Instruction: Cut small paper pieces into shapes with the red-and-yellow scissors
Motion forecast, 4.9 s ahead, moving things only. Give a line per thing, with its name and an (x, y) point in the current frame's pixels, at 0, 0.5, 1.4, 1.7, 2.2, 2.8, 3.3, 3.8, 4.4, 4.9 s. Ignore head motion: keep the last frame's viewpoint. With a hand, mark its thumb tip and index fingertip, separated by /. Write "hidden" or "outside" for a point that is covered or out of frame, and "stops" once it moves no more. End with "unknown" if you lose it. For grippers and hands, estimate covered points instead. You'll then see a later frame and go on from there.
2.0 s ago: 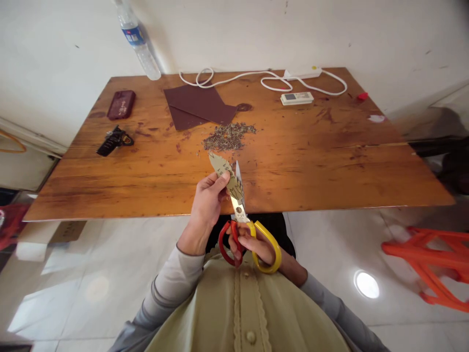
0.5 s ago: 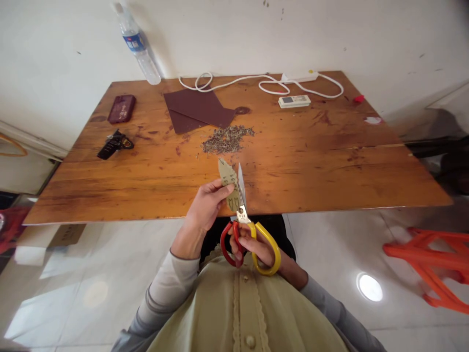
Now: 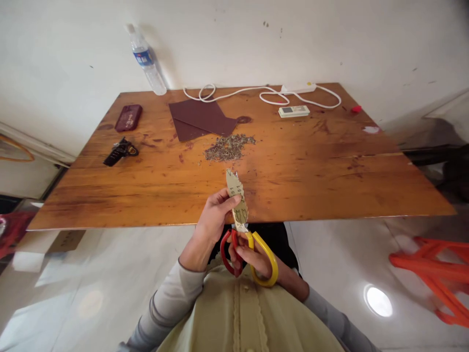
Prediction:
red-and-yellow scissors: (243, 233) (240, 233) (244, 231) (250, 234) (251, 234) (249, 231) (251, 226) (257, 235) (259, 233) (258, 224)
leaf-shaped paper piece, maroon with tan printed back: (237, 195) (235, 190) (240, 189) (248, 191) (248, 193) (247, 189) (249, 182) (235, 174) (230, 187) (227, 190)
left hand: (248, 197)/(240, 198) (245, 189)/(238, 196) (252, 189)/(245, 193) (260, 192)/(252, 195) (257, 193)/(251, 198) (257, 188)/(251, 194) (259, 179)/(252, 186) (244, 173)/(244, 179) (235, 191)/(223, 176) (230, 196)/(220, 181)
right hand: (233, 247)/(232, 255) (233, 251)/(232, 257) (238, 248)/(234, 252) (242, 249)/(239, 251) (245, 249)/(240, 252) (242, 245)/(237, 250) (244, 239)/(241, 254) (251, 249)/(246, 250) (255, 244)/(252, 252) (256, 240)/(263, 225)

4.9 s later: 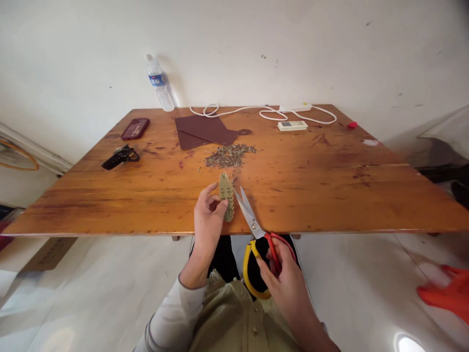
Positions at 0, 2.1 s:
leaf-shaped paper piece, maroon with tan printed back: (226, 195) (247, 204)
left hand: (229, 201)/(219, 185) (245, 216)/(246, 208)
right hand: (258, 255)/(266, 238) (276, 260)/(274, 240)

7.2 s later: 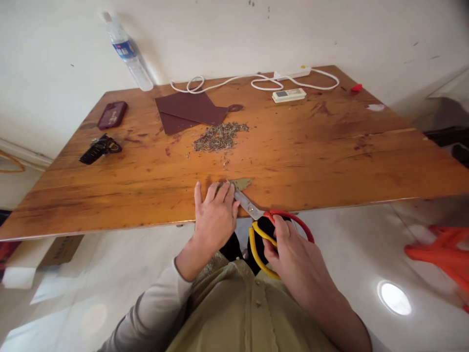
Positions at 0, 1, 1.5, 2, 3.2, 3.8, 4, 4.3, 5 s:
red-and-yellow scissors: (259, 216) (260, 227) (259, 232) stops
leaf-shaped paper piece, maroon with tan printed back: (235, 186) (217, 180) (223, 185) (225, 187) (225, 189) stops
left hand: (236, 201)/(237, 187) (221, 190)/(213, 191) (227, 194)/(219, 197) (231, 197)/(221, 200) (233, 195)/(221, 203) (238, 197)/(228, 199) stops
right hand: (274, 238)/(270, 221) (272, 243)/(259, 250) (260, 262)/(247, 252) (267, 268)/(243, 252) (252, 257)/(246, 252) (252, 252)/(249, 252) (251, 255)/(247, 253) (250, 253)/(248, 251) (250, 247)/(250, 250)

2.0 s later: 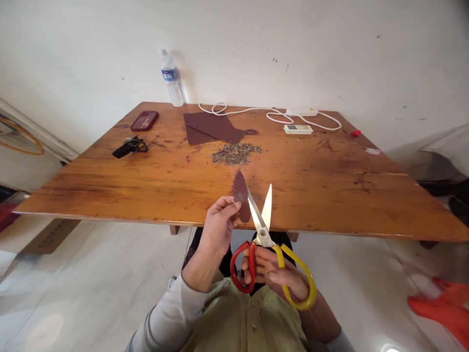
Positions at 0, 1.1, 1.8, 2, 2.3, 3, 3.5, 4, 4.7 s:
right hand: (270, 276)/(247, 259) (255, 267)/(248, 263) (255, 262)/(251, 264) (254, 265)/(248, 263) (254, 261)/(250, 262) (255, 256)/(252, 261) (253, 262)/(253, 258) stops

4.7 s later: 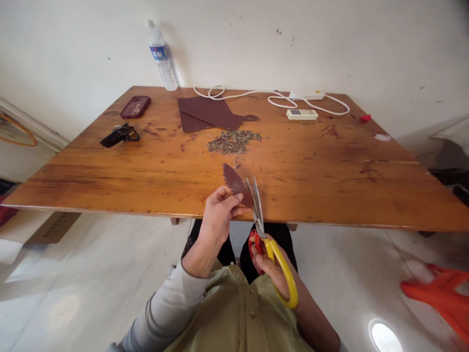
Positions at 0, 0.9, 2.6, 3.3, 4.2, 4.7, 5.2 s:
leaf-shaped paper piece, maroon with tan printed back: (238, 185) (238, 185) (236, 183) (232, 187) stops
right hand: (251, 252)/(250, 246) (250, 252)/(250, 250) (250, 251)/(253, 244) (258, 241)/(249, 250) unknown

